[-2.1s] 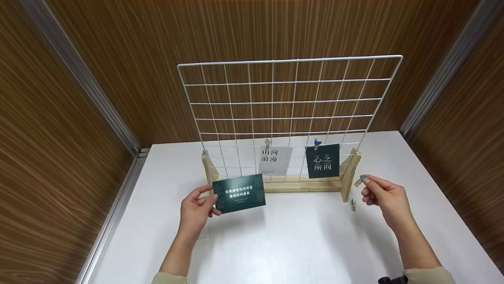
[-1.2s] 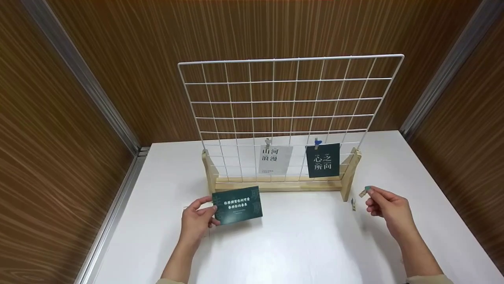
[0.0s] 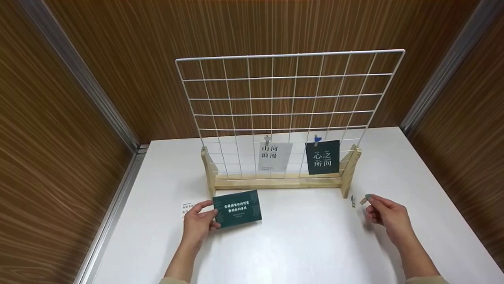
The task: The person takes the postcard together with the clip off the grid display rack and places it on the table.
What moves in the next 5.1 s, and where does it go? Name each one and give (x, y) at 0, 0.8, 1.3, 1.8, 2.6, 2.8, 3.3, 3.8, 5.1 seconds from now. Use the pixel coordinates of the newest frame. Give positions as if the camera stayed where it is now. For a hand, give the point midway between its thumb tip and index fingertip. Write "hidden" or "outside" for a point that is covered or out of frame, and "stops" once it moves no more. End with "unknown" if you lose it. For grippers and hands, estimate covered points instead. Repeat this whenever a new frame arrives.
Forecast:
right hand: (371, 195) (367, 201) (367, 202) (367, 203) (365, 203) (365, 203) (368, 203) stops

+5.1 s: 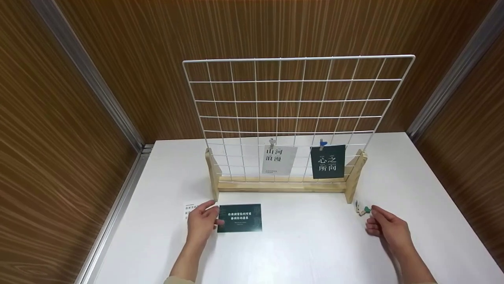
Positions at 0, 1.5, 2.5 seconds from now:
left hand: (221, 202) (261, 156) (268, 151)
right hand: (376, 207) (362, 171) (314, 139)

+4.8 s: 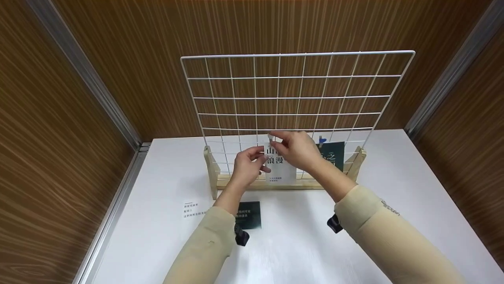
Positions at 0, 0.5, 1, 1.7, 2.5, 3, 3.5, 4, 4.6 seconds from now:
white postcard with four large characters: (280, 163) (281, 161) (281, 161) (281, 161) (275, 170) (273, 171) (272, 175) (271, 176) (270, 183)
wooden clip with white decoration: (271, 140) (271, 140) (271, 140) (270, 140) (269, 141) (270, 140) (270, 140) (270, 139) (284, 144)
left hand: (271, 150) (272, 149) (273, 149) (272, 150) (267, 160) (263, 162) (262, 165) (260, 168) (259, 175)
right hand: (273, 137) (273, 137) (274, 136) (273, 136) (272, 137) (273, 138) (274, 138) (273, 134) (287, 141)

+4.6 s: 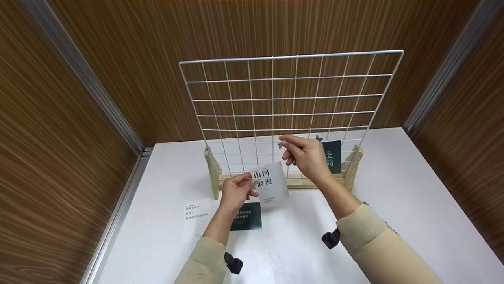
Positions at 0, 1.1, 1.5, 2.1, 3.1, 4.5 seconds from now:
white postcard with four large characters: (269, 183) (275, 203) (278, 206) (281, 214) (280, 215) (279, 218)
wooden clip with white decoration: (281, 144) (327, 179) (338, 185) (356, 196) (366, 204) (367, 211)
left hand: (259, 175) (265, 192) (268, 195) (270, 200) stops
right hand: (285, 141) (331, 173) (343, 179) (362, 188) (371, 195) (373, 205)

